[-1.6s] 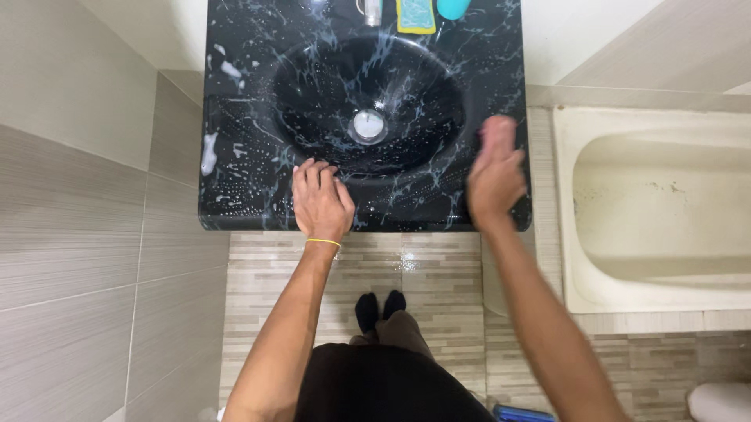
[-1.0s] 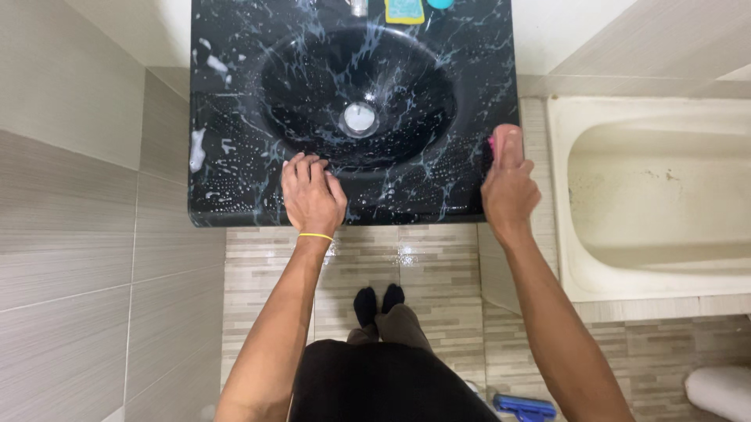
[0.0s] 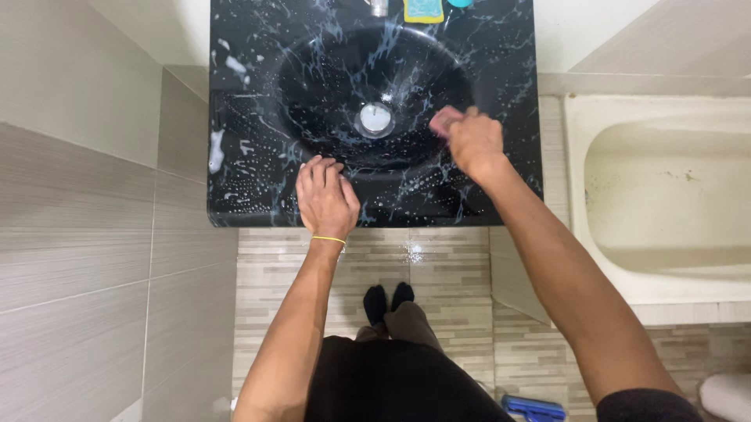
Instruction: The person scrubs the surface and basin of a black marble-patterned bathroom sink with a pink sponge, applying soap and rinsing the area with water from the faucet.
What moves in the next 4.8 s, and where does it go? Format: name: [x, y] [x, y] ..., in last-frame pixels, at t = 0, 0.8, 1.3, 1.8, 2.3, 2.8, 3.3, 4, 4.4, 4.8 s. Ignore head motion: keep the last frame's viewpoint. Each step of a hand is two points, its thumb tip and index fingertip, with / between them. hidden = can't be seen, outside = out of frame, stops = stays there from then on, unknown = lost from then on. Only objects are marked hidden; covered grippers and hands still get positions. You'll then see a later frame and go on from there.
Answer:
pink scrub brush: [452, 125] [479, 114] [485, 162] [409, 191] [407, 207] [420, 215] [473, 214] [466, 238] [440, 236] [429, 233]
right hand: [450, 145]/[444, 134] [480, 130]/[493, 98] [477, 179]/[480, 158] [410, 208]/[422, 201] [417, 222]/[427, 206] [422, 228]/[428, 214] [445, 227]/[465, 203] [493, 236]/[507, 245] [450, 237]/[455, 230] [444, 233]/[437, 231]

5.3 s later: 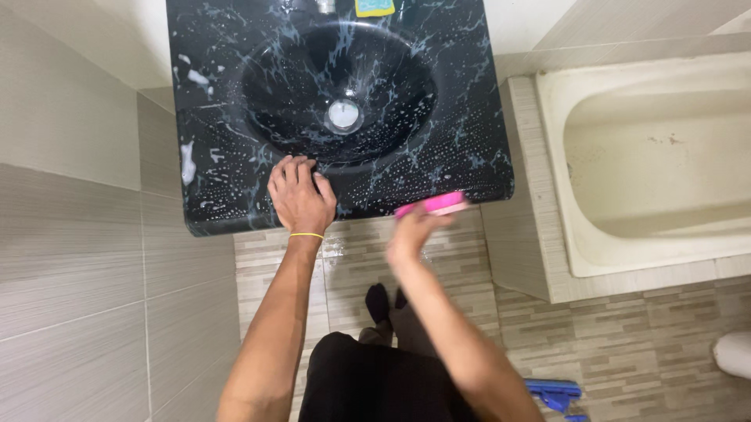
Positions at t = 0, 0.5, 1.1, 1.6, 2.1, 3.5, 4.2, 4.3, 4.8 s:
pink scrub brush: [432, 207] [417, 221] [371, 249] [400, 216] [392, 210] [404, 183] [381, 187] [310, 181] [411, 206]
left hand: [318, 174]/[312, 163] [319, 173]/[314, 164] [369, 244]/[366, 228] [404, 220]/[396, 204] [384, 232]/[397, 209] [406, 191]/[405, 171] [389, 193]/[383, 176] [324, 187]/[320, 175] [415, 215]/[410, 194]
right hand: [422, 212]/[441, 218] [410, 228]/[441, 213] [385, 246]/[378, 252] [446, 175]/[451, 145] [460, 155]/[486, 130] [450, 167]/[465, 131] [441, 159]/[463, 126] [442, 160]/[463, 127] [431, 165]/[450, 127]

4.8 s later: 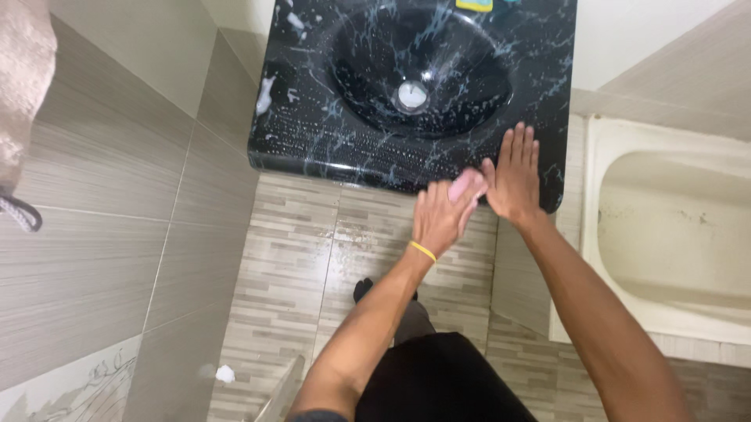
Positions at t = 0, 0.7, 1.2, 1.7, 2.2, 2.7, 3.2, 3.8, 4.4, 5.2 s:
pink scrub brush: [464, 188] [326, 164] [263, 169] [277, 187] [305, 184] [394, 198] [423, 208] [370, 154] [240, 140] [294, 152]
left hand: [465, 196]/[465, 176] [327, 164]/[335, 172] [279, 164]/[257, 169] [272, 169]/[282, 168] [289, 181]/[302, 179] [380, 191]/[390, 191] [408, 196]/[419, 204] [371, 167]/[367, 152] [274, 144]/[257, 134] [310, 164]/[300, 147]
right hand: [486, 162]/[513, 133] [472, 157]/[492, 123] [472, 158]/[489, 126] [476, 155]/[491, 124] [475, 155]/[491, 125] [480, 157]/[498, 128] [479, 161]/[498, 130] [473, 163]/[500, 134] stops

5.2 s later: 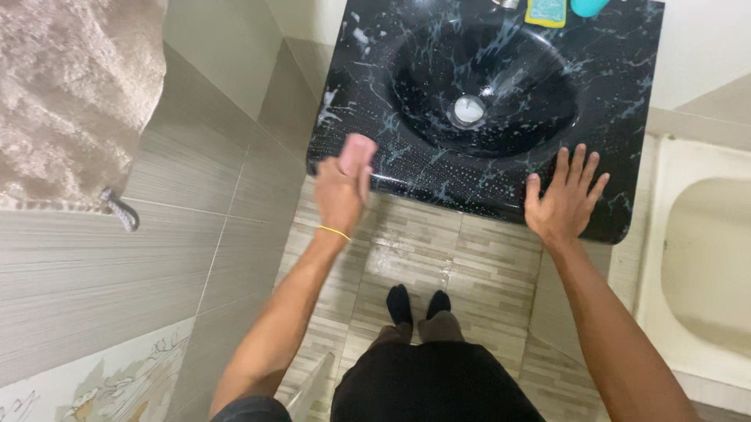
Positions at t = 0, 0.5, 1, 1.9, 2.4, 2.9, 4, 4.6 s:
pink scrub brush: [354, 158] [380, 104] [347, 96] [477, 171] [381, 39] [370, 62] [369, 106] [460, 168]
left hand: [368, 171]/[360, 153] [396, 119]/[374, 113] [375, 106]/[360, 94] [478, 185]/[475, 165] [381, 59]/[383, 40] [380, 76]/[375, 46] [387, 124]/[380, 111] [450, 176]/[452, 166]
right hand: [534, 177]/[566, 150] [539, 181]/[568, 154] [538, 182]/[569, 158] [540, 182]/[570, 160] [540, 185]/[565, 162] [541, 182]/[566, 160] [521, 188]/[543, 155] [510, 178]/[535, 148]

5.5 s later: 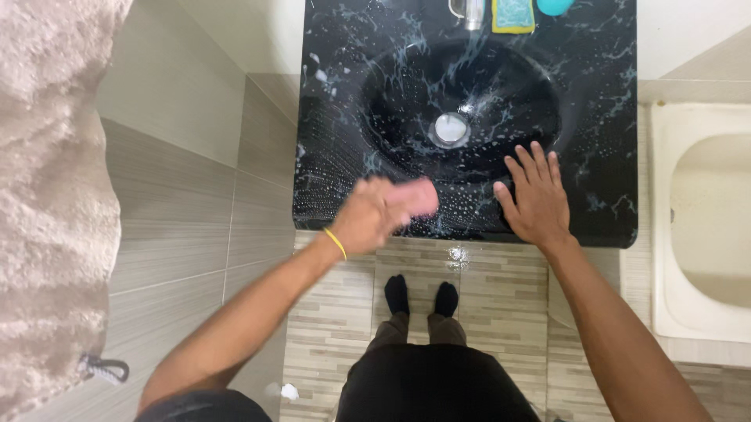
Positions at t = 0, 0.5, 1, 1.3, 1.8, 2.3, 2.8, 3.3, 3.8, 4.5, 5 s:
pink scrub brush: [410, 199] [312, 64] [369, 134] [374, 137] [433, 207] [309, 52] [319, 118] [297, 111] [365, 94] [340, 18] [366, 28]
left hand: [394, 209]/[397, 199] [322, 88]/[322, 55] [368, 142]/[363, 140] [354, 136]/[347, 128] [409, 220]/[414, 213] [320, 70]/[316, 49] [327, 134]/[330, 125] [314, 136]/[315, 127] [363, 110]/[380, 93] [344, 40]/[348, 1] [364, 43]/[361, 6]
right hand: [497, 184]/[510, 155] [493, 183]/[504, 158] [494, 184]/[504, 160] [494, 183]/[504, 160] [495, 183]/[506, 160] [493, 180]/[503, 158] [494, 183]/[503, 160] [492, 184]/[500, 163] [452, 204]/[476, 171] [449, 206]/[468, 175] [451, 207]/[470, 176]

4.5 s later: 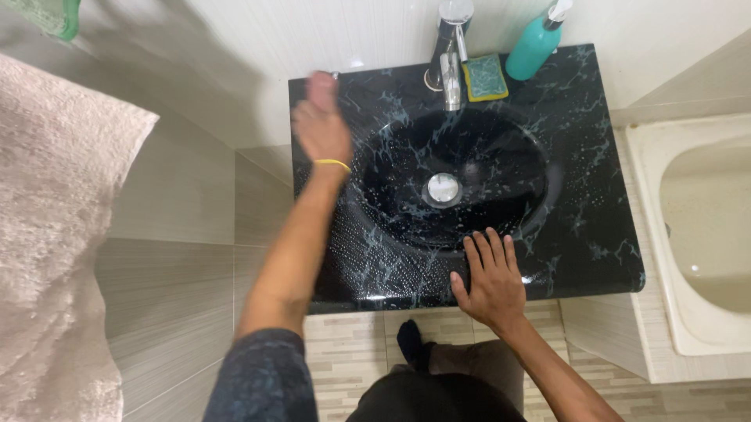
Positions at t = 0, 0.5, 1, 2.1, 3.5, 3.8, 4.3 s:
pink scrub brush: [322, 95] [348, 100] [366, 81] [370, 124] [404, 65] [314, 81] [273, 100]
left hand: [328, 114]/[328, 80] [348, 113]/[341, 82] [388, 103]/[382, 93] [368, 134]/[360, 121] [388, 80]/[404, 70] [301, 105]/[316, 90] [287, 111]/[258, 91]

